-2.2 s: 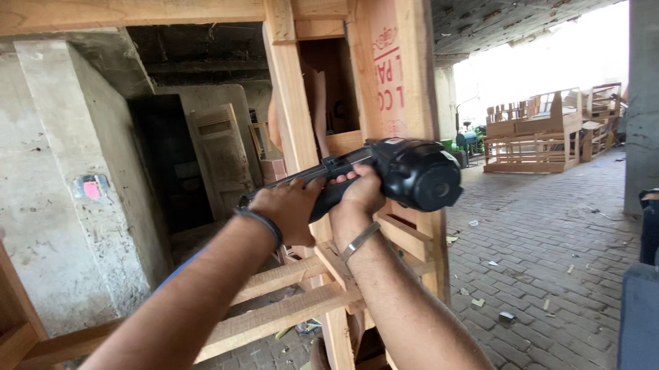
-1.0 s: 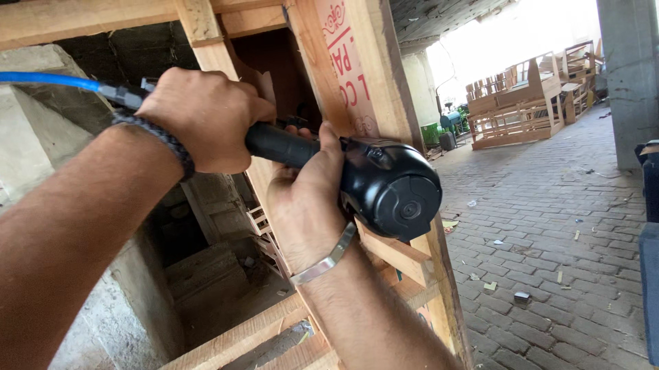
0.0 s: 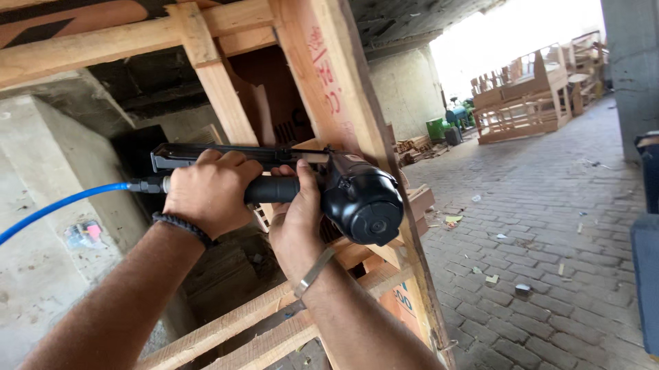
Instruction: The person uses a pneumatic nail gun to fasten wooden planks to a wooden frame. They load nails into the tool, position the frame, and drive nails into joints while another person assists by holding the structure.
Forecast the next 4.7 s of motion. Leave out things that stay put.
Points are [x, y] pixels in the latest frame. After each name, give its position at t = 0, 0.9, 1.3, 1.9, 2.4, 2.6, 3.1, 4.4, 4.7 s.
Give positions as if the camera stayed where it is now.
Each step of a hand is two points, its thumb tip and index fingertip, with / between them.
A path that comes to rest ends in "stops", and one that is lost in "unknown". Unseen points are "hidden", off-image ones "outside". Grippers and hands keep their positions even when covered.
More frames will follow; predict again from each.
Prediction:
black pneumatic nail gun with blue hose: [332, 193] [334, 185] [328, 204] [230, 241] [236, 219] [231, 221] [224, 199] outside outside
left hand: [243, 200]/[253, 175] [239, 194]/[250, 173] [235, 270]/[242, 232] [136, 331]/[138, 297] [175, 327]/[164, 291] [168, 337]/[162, 300] [172, 317]/[166, 277] outside [247, 368]/outside
right hand: [305, 165]/[298, 166] [301, 153]/[297, 155] [289, 189]/[284, 196] [177, 247]/[186, 247] [196, 237]/[201, 238] [193, 236]/[199, 241] [192, 214]/[197, 221] outside outside

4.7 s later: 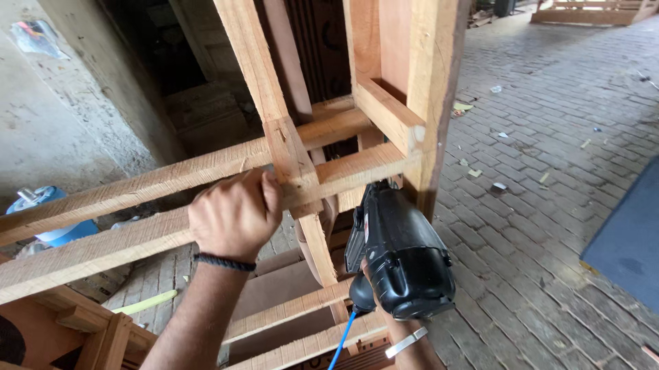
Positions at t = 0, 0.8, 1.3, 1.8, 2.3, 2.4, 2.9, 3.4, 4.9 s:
black pneumatic nail gun with blue hose: [396, 252] [390, 219] [361, 262] [329, 263] [356, 284] [369, 295] [378, 269] [384, 259] outside
left hand: [269, 174]/[252, 201] [260, 177]/[261, 192] [257, 175]/[254, 188] [242, 184]/[247, 189] [227, 187]/[233, 189] [229, 185]/[235, 188] [234, 185]/[238, 193] [247, 179]/[249, 188] outside
right hand: [369, 250]/[383, 232] [368, 227]/[382, 213] [341, 244]/[354, 230] [329, 244]/[340, 232] [333, 301]/[343, 290] [343, 312]/[352, 302] [352, 283]/[361, 276] [359, 266]/[366, 261] outside

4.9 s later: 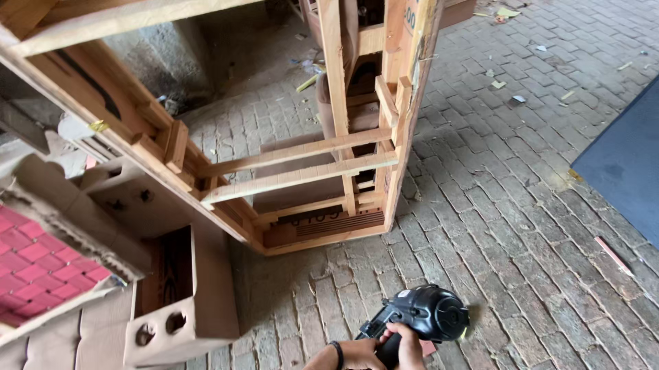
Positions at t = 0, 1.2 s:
black pneumatic nail gun with blue hose: [414, 313] outside
left hand: outside/[387, 361] outside
right hand: [391, 322]/[391, 329] outside

